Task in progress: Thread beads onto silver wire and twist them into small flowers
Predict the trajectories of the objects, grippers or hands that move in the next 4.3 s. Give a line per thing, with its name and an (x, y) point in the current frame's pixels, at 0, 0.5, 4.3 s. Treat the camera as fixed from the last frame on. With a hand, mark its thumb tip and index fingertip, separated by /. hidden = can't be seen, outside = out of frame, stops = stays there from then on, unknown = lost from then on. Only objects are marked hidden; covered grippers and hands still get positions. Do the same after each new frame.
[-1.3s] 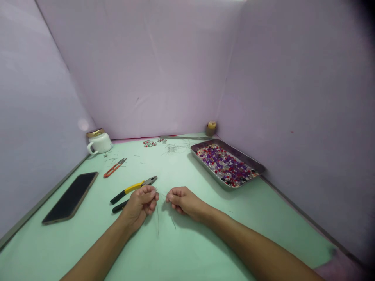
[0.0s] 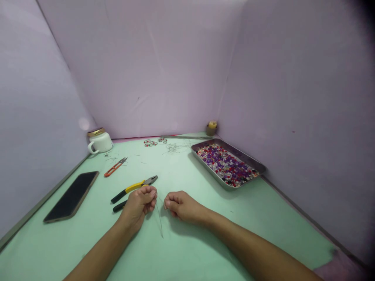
thin silver wire with beads: (159, 203) (159, 203) (164, 195)
right hand: (167, 204)/(166, 209) (166, 206)/(165, 210) (167, 151)/(159, 152)

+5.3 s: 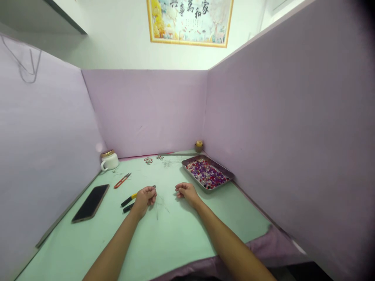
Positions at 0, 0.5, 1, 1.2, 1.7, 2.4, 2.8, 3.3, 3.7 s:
right hand: (178, 189)/(176, 188) (178, 188)/(177, 186) (161, 195)/(161, 197) (161, 197)/(161, 198) (163, 196)/(162, 197) (169, 198)/(170, 199) stops

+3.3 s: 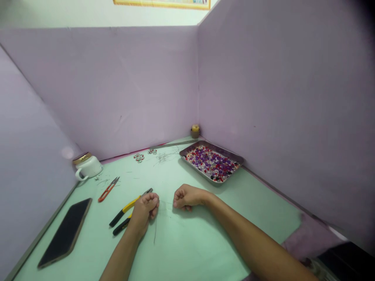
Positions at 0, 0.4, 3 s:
round gold-rimmed lid: (82, 158) (82, 158) (106, 180)
right hand: (175, 207)/(176, 207) (173, 208)/(173, 208) (95, 192)/(98, 177)

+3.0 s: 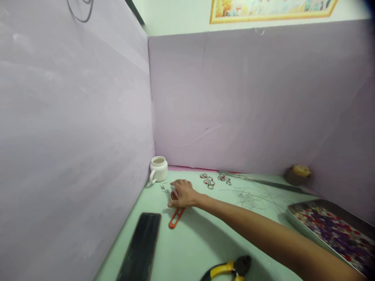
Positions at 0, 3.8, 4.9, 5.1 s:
white ceramic mug: (159, 169) (168, 164) (163, 166) (163, 166)
round gold-rimmed lid: (177, 195) (179, 198) (166, 153) (163, 153)
right hand: (168, 208)/(169, 186) (173, 162)/(177, 169) (163, 159)/(167, 158) (159, 157)/(163, 156)

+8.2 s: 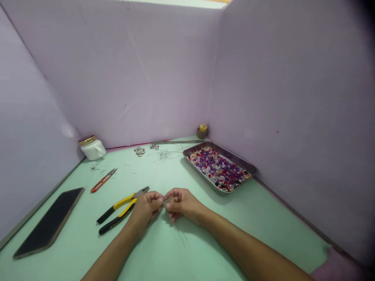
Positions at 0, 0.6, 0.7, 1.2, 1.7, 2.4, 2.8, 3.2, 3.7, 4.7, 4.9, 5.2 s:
thin silver wire with beads: (165, 203) (165, 208) (165, 204) (171, 196) (170, 195) (169, 192) (171, 193) (170, 201) (163, 210) stops
left hand: (166, 198)/(163, 203) (165, 203)/(161, 209) (164, 199)/(160, 205) (176, 208)/(176, 218) (169, 209)/(170, 218) (160, 208)/(161, 214) (167, 214)/(169, 216) (161, 203)/(161, 209) (163, 212)/(162, 214) (165, 209)/(160, 214) (166, 209)/(162, 214) (163, 211)/(161, 216)
right hand: (165, 206)/(166, 199) (166, 206)/(164, 204) (166, 203)/(165, 200) (170, 193)/(171, 190) (171, 191)/(171, 190) (171, 191)/(169, 189) (173, 190)/(171, 189) (169, 196)/(167, 196) (165, 207)/(161, 207) (165, 207)/(162, 208) (166, 205)/(165, 208) (166, 207)/(166, 211)

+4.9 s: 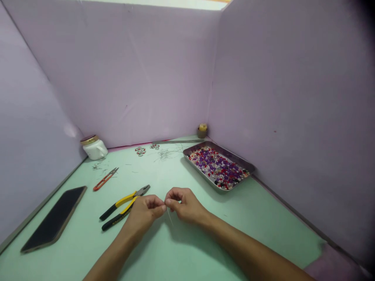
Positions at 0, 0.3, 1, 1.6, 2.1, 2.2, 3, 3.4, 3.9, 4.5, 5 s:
thin silver wire with beads: (166, 207) (165, 207) (174, 192) (172, 196) (171, 198) (171, 197) (172, 193) (172, 197) (168, 203) (179, 187) (179, 185)
yellow and black pliers: (126, 205) (126, 205) (126, 205) (126, 205) (126, 205) (126, 205) (126, 205) (126, 205) (126, 205) (132, 201) (151, 206)
left hand: (166, 207)/(163, 211) (164, 209)/(162, 213) (172, 209)/(173, 214) (177, 214)/(177, 225) (178, 214)/(177, 225) (179, 214)/(178, 224) (169, 211)/(167, 221) (165, 197)/(164, 210) (163, 197)/(163, 207) (114, 222)/(128, 209) (144, 236)/(160, 215)
right hand: (167, 202)/(166, 206) (166, 205)/(166, 208) (173, 188)/(175, 189) (172, 191)/(172, 192) (171, 192)/(171, 193) (170, 191)/(171, 193) (173, 190)/(174, 192) (173, 195)/(174, 198) (169, 201)/(171, 204) (178, 183)/(182, 186) (179, 181)/(184, 184)

